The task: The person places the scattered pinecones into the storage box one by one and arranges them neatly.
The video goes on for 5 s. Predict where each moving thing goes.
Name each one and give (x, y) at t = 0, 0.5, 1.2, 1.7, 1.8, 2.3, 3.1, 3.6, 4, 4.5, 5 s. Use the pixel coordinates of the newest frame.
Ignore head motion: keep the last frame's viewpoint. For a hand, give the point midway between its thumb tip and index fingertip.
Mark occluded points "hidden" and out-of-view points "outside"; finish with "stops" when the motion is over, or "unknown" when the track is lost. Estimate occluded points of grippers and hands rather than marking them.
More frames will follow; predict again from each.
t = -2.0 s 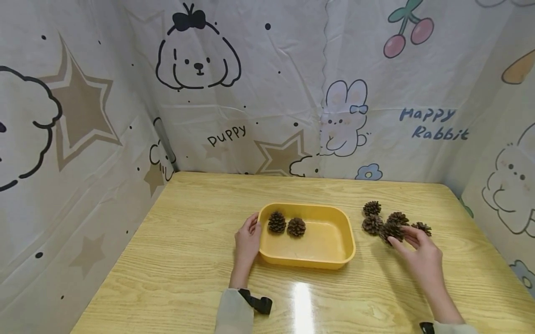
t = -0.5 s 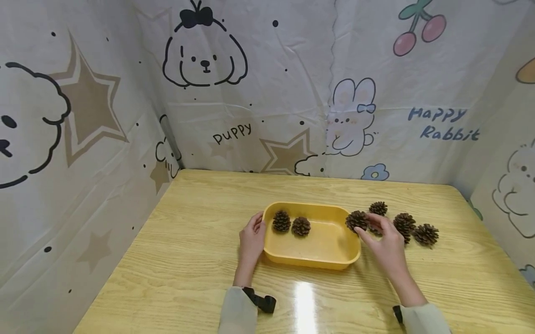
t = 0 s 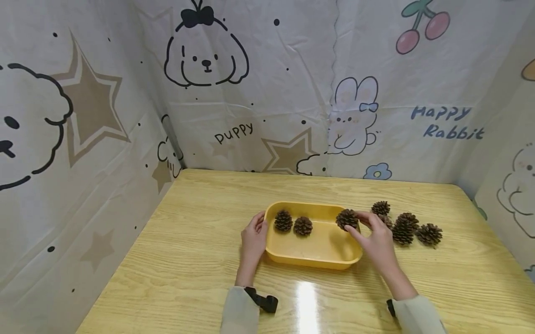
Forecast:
brown pinecone: (347, 220) (334, 220) (325, 224) (323, 226) stops
right hand: (348, 219) (334, 218) (325, 221) (321, 224) (321, 224) (318, 222) (320, 216) (337, 212) (354, 212) (380, 212) (403, 213)

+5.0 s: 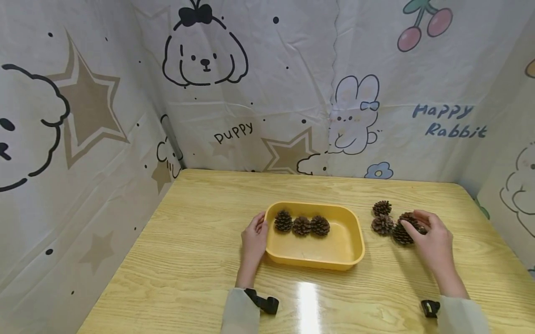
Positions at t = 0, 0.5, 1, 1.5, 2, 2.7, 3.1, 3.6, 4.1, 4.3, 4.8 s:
brown pinecone: (431, 234) (431, 234) (431, 234) (430, 233) (431, 234) (435, 229) (433, 227) (428, 224) (421, 220) (417, 220) (400, 220)
right hand: (404, 213) (426, 218) (434, 223) (432, 227) (432, 227) (435, 225) (432, 224) (427, 220) (419, 218) (414, 217) (399, 218)

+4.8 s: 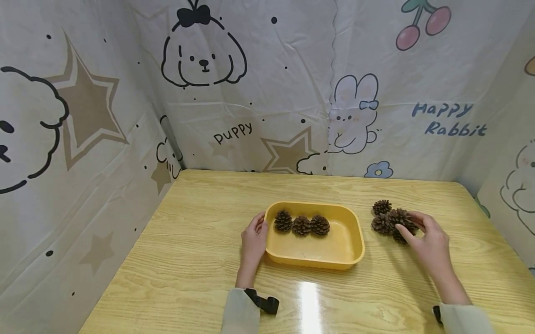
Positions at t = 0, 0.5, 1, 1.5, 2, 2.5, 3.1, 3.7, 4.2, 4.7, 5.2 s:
brown pinecone: (400, 219) (383, 218) (369, 217) (355, 218) (344, 219) (341, 223) (338, 225) (335, 226) stops
right hand: (398, 217) (382, 217) (371, 216) (357, 217) (344, 218) (338, 220) (337, 225) (332, 224) (332, 223) (333, 218) (345, 214)

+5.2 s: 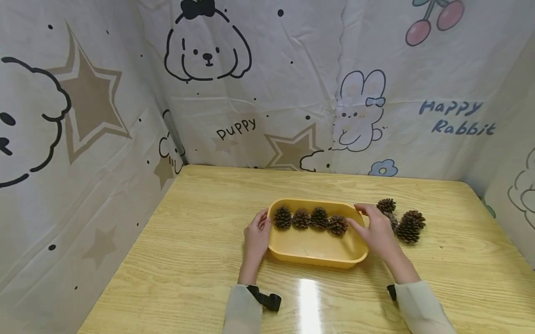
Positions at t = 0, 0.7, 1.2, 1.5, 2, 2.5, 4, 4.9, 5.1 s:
large dark pinecone: (408, 231) (408, 231) (408, 231) (408, 231) (409, 229) (409, 229) (410, 225) (386, 222) (379, 223)
right hand: (348, 212) (384, 213) (405, 219) (408, 223) (407, 227) (407, 227) (410, 225) (388, 222) (382, 223)

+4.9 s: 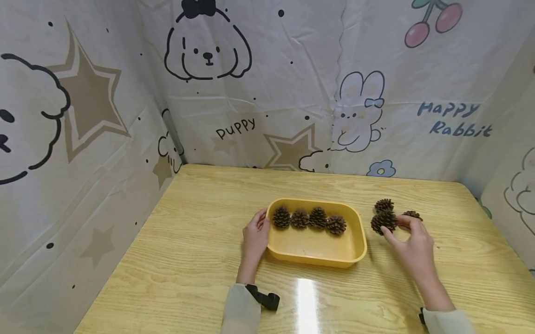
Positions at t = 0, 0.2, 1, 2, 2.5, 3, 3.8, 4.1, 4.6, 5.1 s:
large dark pinecone: (385, 222) (377, 223) (343, 227) (316, 232) (300, 235) (287, 237) (281, 238) stops
right hand: (386, 222) (380, 223) (345, 226) (318, 230) (302, 232) (288, 235) stops

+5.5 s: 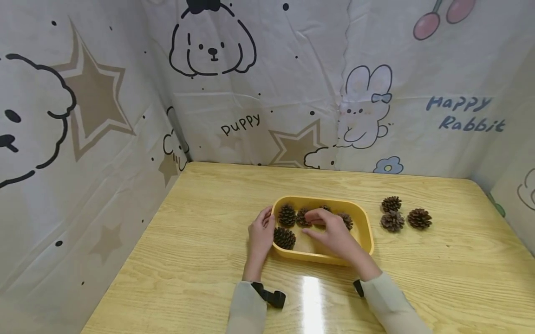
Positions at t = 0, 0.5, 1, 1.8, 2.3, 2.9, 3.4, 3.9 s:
right hand: (303, 222) (329, 214) (361, 210) (404, 208) (415, 208) (417, 216) stops

